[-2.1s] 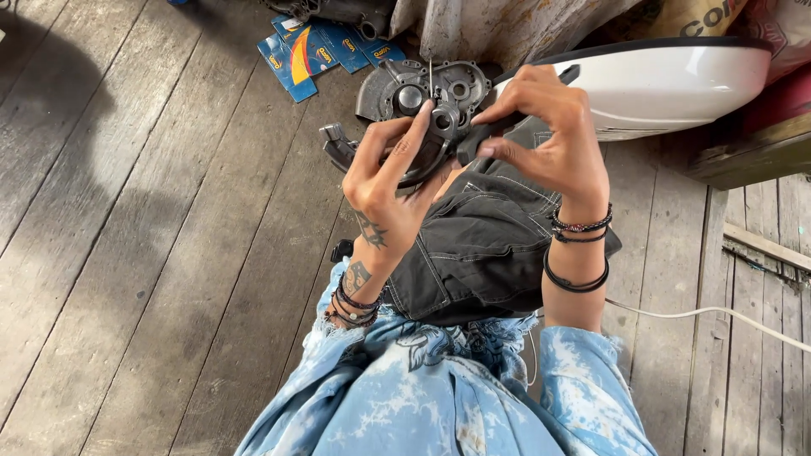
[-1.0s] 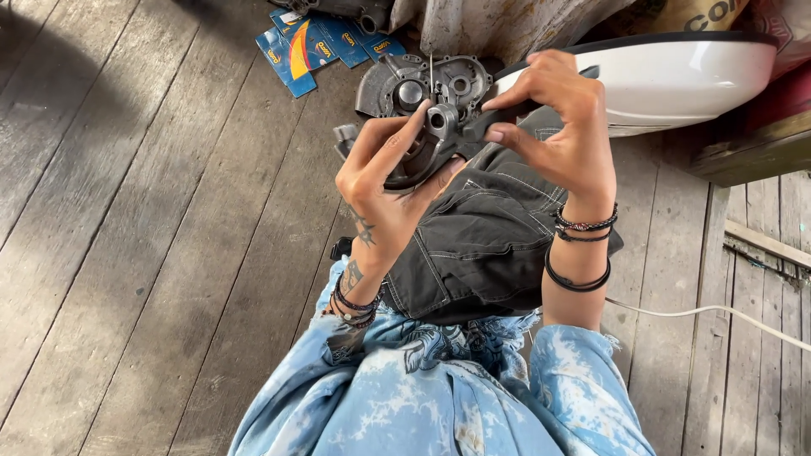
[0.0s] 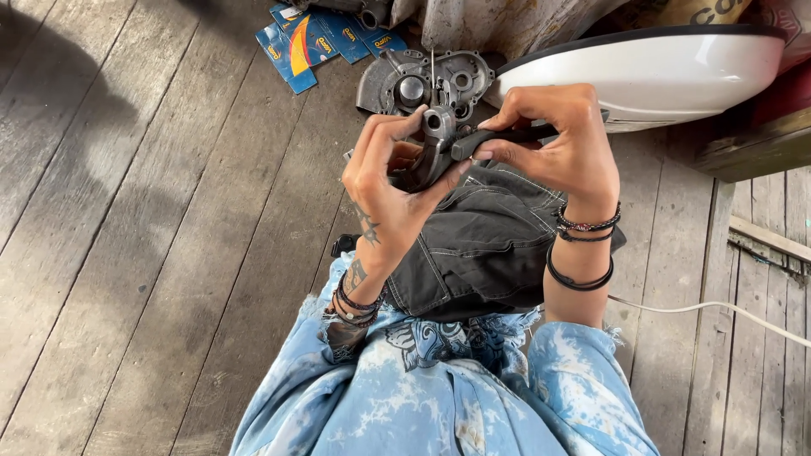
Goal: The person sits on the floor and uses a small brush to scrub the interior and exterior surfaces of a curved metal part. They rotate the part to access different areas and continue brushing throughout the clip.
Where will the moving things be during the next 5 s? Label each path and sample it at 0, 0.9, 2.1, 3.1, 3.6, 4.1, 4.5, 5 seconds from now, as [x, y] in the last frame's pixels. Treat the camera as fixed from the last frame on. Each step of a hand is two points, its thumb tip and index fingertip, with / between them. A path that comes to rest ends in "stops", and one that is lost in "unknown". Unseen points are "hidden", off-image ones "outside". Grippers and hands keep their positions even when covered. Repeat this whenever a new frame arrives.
curved metal brake shoe: [416, 170] [424, 173] [429, 177] [435, 176] [431, 177] [456, 216] [431, 180] [420, 175]
small black brush: [530, 132] [527, 140] [542, 142] [543, 143] [553, 140] [570, 96] [534, 133] [528, 138]
left hand: [469, 157]/[423, 117] [478, 165]/[441, 121] [479, 166]/[444, 126] [484, 167]/[454, 123] [470, 178]/[437, 128] [505, 241]/[485, 166] [479, 179]/[446, 134] [469, 171]/[436, 128]
right hand: [476, 157]/[496, 139] [474, 172]/[493, 148] [479, 167]/[502, 149] [477, 171]/[499, 153] [493, 156]/[512, 144] [568, 129]/[531, 106] [487, 146]/[499, 131] [476, 162]/[499, 142]

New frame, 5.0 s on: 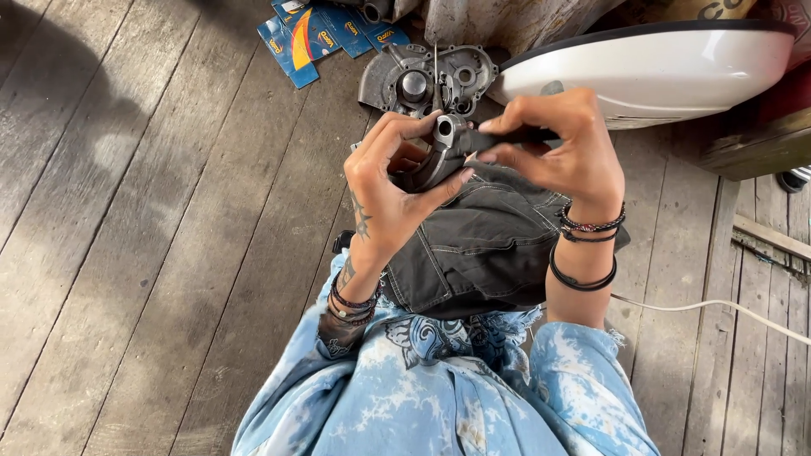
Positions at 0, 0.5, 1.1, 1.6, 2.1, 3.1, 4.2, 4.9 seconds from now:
small black brush: [532, 134] [531, 140] [523, 137] [522, 149] [511, 165] [531, 148] [552, 121] [539, 132]
left hand: [472, 168]/[438, 124] [475, 168]/[441, 132] [470, 175]/[432, 137] [470, 185]/[432, 144] [460, 190]/[425, 155] [471, 181]/[438, 142] [486, 179]/[452, 137] [467, 162]/[431, 135]
right hand: [479, 159]/[503, 138] [478, 169]/[498, 146] [476, 159]/[492, 137] [480, 174]/[495, 145] [480, 198]/[491, 164] [485, 175]/[496, 148] [491, 146]/[515, 119] [471, 154]/[497, 133]

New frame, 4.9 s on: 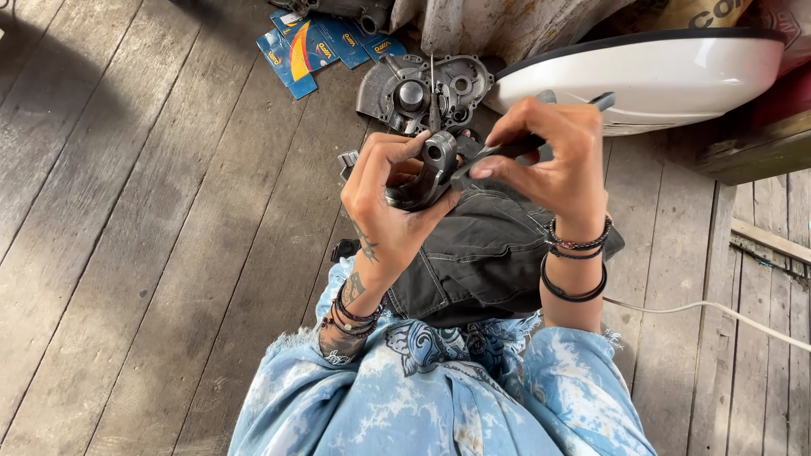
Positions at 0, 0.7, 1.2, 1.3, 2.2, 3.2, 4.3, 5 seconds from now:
curved metal brake shoe: [412, 190] [452, 193] [479, 219] [487, 223] [488, 229] [487, 218] [504, 229] [523, 243]
small black brush: [530, 141] [587, 125] [646, 156] [673, 156] [572, 65] [580, 170] [613, 168] [632, 156]
left hand: [460, 170]/[424, 144] [488, 212]/[470, 139] [526, 249]/[522, 179] [533, 255]/[528, 184] [484, 179]/[514, 171] [542, 237]/[508, 181] [523, 243]/[513, 189] [510, 201]/[553, 144]
right hand: [464, 163]/[489, 142] [561, 130]/[548, 119] [573, 198]/[573, 204] [598, 190]/[590, 193] [653, 35]/[536, 64] [514, 193]/[519, 179] [569, 219]/[540, 195] [582, 181]/[561, 138]

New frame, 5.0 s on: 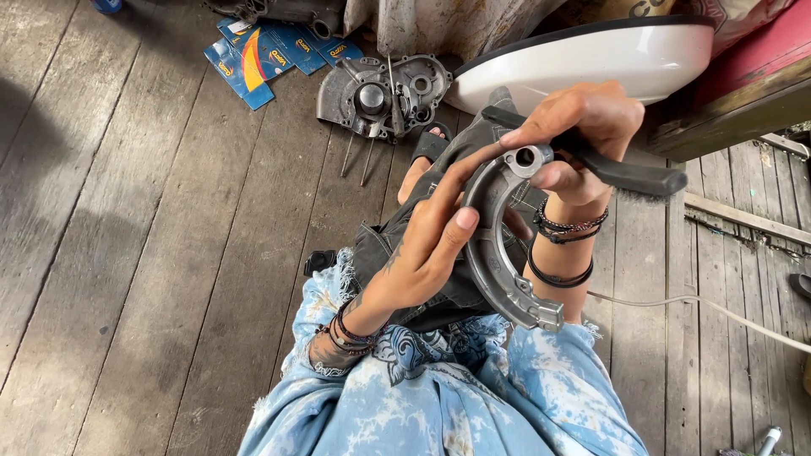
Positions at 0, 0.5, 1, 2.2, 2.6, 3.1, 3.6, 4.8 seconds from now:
curved metal brake shoe: [488, 247] [455, 240] [453, 241] [439, 231] [444, 227] [419, 225] [405, 228] [386, 221]
small black brush: [583, 152] [571, 101] [664, 109] [650, 111] [583, 135] [506, 143] [484, 146] [453, 142]
left hand: [469, 209]/[506, 146] [446, 185]/[486, 153] [441, 183]/[477, 152] [423, 181]/[455, 139] [423, 184]/[448, 132] [396, 184]/[429, 128] [388, 194]/[422, 129] [362, 201]/[398, 135]
right hand: [538, 181]/[515, 138] [672, 200]/[554, 91] [578, 131]/[586, 133] [554, 134]/[563, 136] [521, 141]/[521, 151] [449, 176]/[462, 174] [449, 162]/[462, 156] [425, 194]/[441, 192]

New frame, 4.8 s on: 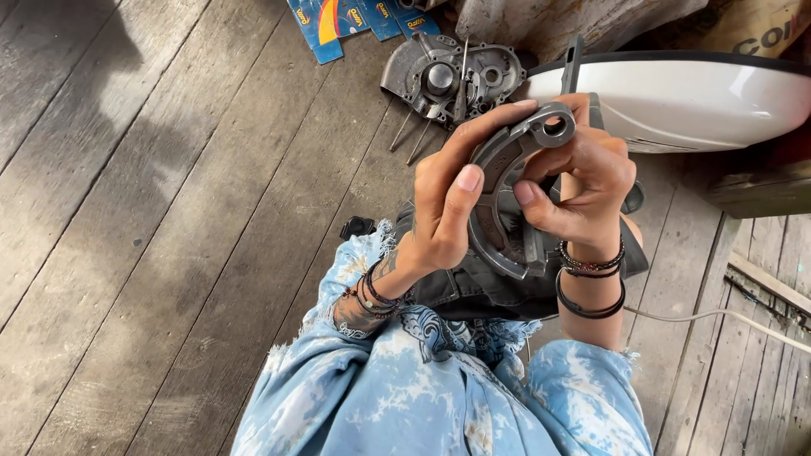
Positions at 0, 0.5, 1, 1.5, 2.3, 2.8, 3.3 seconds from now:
curved metal brake shoe: [487, 196] [467, 188] [493, 219] [481, 200] [456, 179] [535, 196] [544, 210]
small black brush: [563, 133] [569, 144] [549, 151] [583, 154] [610, 143] [696, 235] [733, 232]
left hand: [473, 168]/[521, 110] [447, 166]/[493, 103] [465, 216]/[529, 154] [458, 191]/[500, 124] [431, 163]/[459, 94] [548, 181]/[524, 102] [566, 220]/[543, 172]
right hand: [518, 180]/[530, 183] [515, 167]/[533, 173] [513, 196]/[525, 179] [549, 171]/[568, 178] [570, 162]/[588, 167] [746, 255]/[667, 207] [615, 231]/[687, 195]

